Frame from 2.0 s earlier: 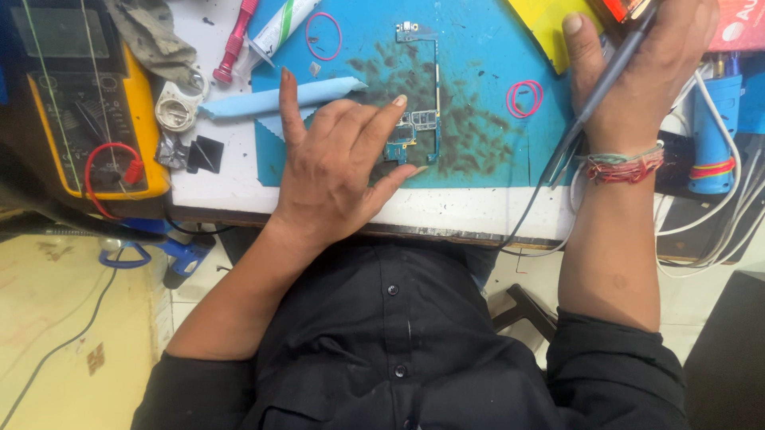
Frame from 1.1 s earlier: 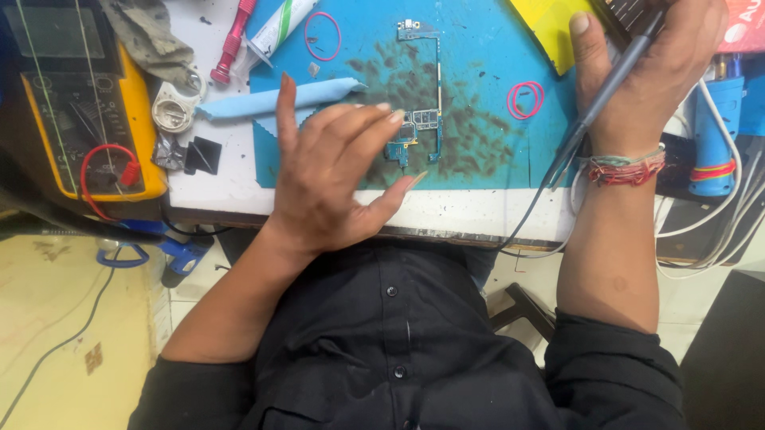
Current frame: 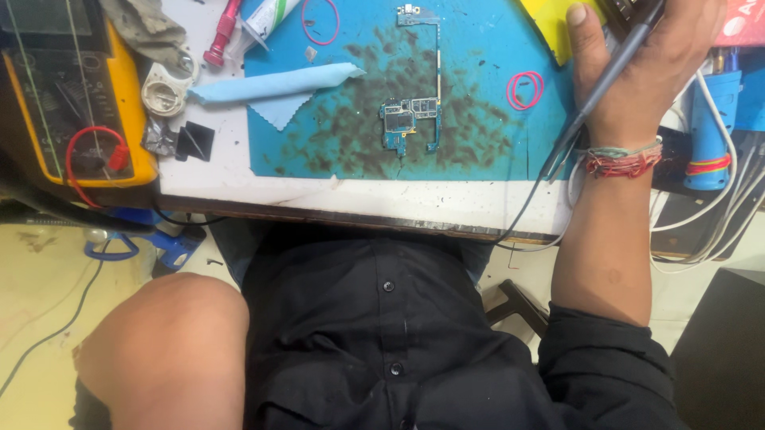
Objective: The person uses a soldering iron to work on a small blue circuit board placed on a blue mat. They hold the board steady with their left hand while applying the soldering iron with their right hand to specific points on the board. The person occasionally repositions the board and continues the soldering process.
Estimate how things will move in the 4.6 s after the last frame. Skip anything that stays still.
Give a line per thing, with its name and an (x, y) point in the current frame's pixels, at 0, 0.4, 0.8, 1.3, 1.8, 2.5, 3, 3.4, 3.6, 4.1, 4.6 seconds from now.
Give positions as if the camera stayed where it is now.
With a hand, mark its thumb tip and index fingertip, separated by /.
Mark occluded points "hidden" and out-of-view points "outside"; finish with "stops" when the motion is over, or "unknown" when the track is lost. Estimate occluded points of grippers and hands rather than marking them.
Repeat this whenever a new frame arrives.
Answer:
grey soldering iron: (629, 48) (634, 52) (638, 51) (649, 52) (628, 63) (620, 59) (628, 57) (627, 57) (622, 56) (628, 55) (657, 68)
left hand: outside/(303, 429) outside outside/(449, 385) outside (414, 178)/(412, 134) (408, 170)/(405, 132) outside/(449, 369) outside outside/(465, 426) (402, 166)/(393, 111) (399, 163)/(395, 117)
right hand: (576, 35)/outside (585, 30)/outside (590, 34)/outside (611, 32)/outside (581, 41)/outside (573, 46)/outside (581, 40)/outside (579, 35)/outside (574, 41)/outside (576, 41)/outside (654, 56)/(673, 13)

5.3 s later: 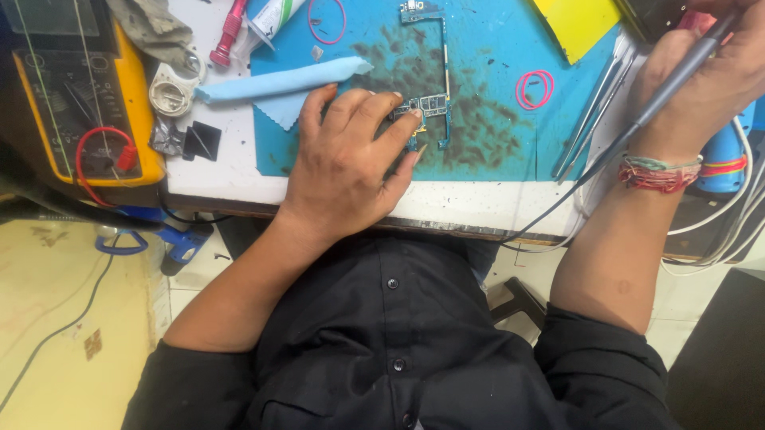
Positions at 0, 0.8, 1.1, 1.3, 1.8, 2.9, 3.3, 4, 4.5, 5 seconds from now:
grey soldering iron: (690, 63) (709, 74) (630, 135) (527, 195) (491, 205) stops
left hand: (413, 156)/(412, 117) (412, 160)/(413, 119) (415, 160)/(416, 114) (417, 159)/(416, 112) (416, 158)/(415, 116) (417, 158)/(412, 109) (416, 160)/(413, 110) (412, 157)/(420, 108) (409, 162)/(400, 132) (407, 168)/(402, 139)
right hand: (699, 59)/(709, 10) (713, 40)/(724, 14) (611, 115)/(630, 88) (502, 154)/(511, 132) (459, 172)/(474, 163) (457, 171)/(469, 168) (457, 173)/(468, 169) (466, 176)/(479, 168) (462, 179)/(475, 170) (459, 178)/(473, 171)

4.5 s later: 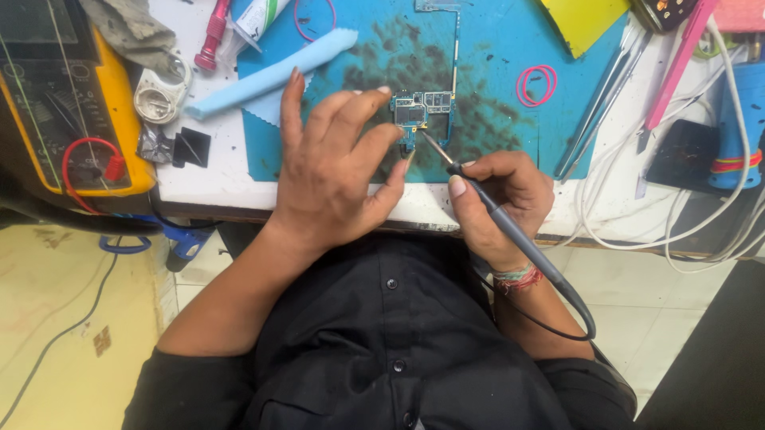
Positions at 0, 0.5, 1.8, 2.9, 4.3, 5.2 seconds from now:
grey soldering iron: (490, 207) (488, 206) (654, 65) (483, 207) (647, 62) (646, 65)
right hand: (460, 179)/(473, 169) (457, 179)/(471, 170) (605, 46)/outside (454, 179)/(467, 163) (598, 50)/outside (605, 42)/outside

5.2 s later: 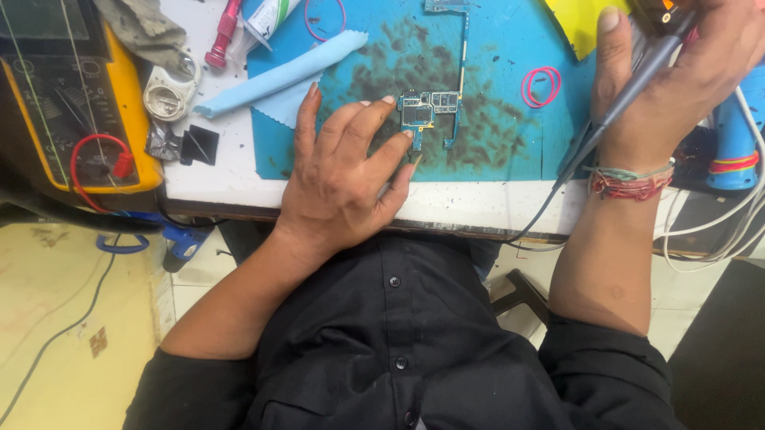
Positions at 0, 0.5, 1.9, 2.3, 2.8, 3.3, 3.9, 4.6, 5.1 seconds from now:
grey soldering iron: (649, 67) (537, 193) (485, 206) stops
right hand: (609, 44)/(681, 2) (509, 158)/(533, 127) (453, 174)/(471, 167) stops

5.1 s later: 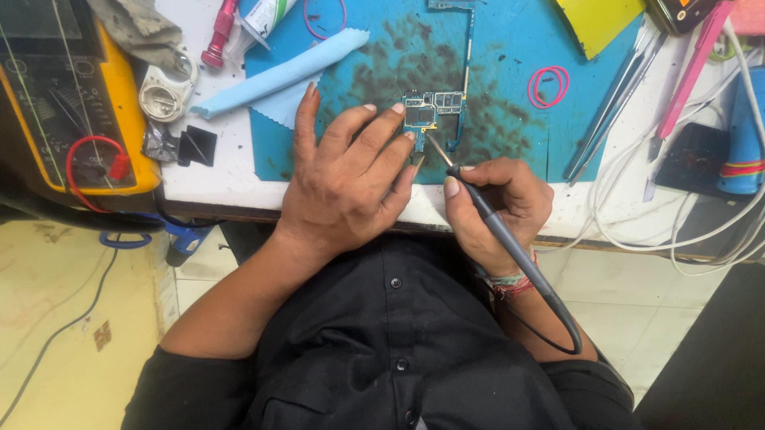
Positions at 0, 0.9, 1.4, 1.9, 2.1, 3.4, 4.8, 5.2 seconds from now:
grey soldering iron: (485, 213) (480, 213) (480, 212) (493, 210) (538, 203) (567, 226) (636, 97) (604, 139)
right hand: (453, 179)/(472, 174) (445, 179)/(461, 174) (445, 178)/(461, 173) (462, 176)/(480, 169) (506, 157)/(520, 157) (521, 168)/(527, 174) (582, 88)/(647, 33) (565, 110)/(615, 56)

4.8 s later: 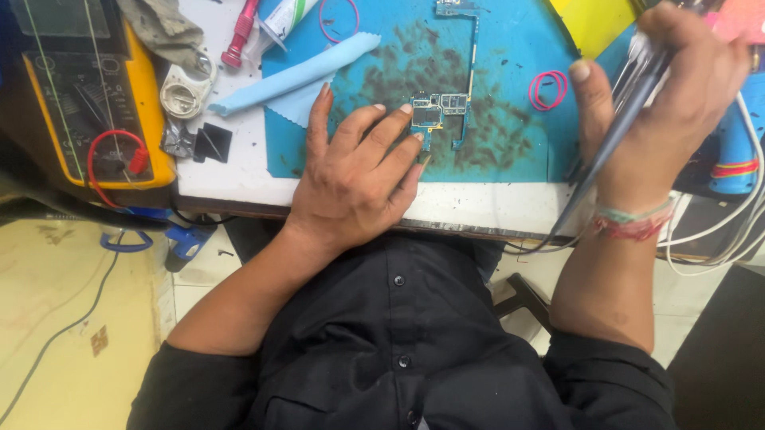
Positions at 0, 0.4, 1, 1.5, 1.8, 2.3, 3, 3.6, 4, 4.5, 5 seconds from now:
grey soldering iron: (635, 98) (604, 136) (632, 79) (638, 131) (506, 212) (489, 209) (484, 211) stops
right hand: (582, 89)/(645, 37) (566, 108)/(615, 57) (578, 74)/(659, 4) (597, 105)/(659, 48) (485, 180)/(497, 156) (459, 179)/(476, 168) (456, 183)/(475, 176) stops

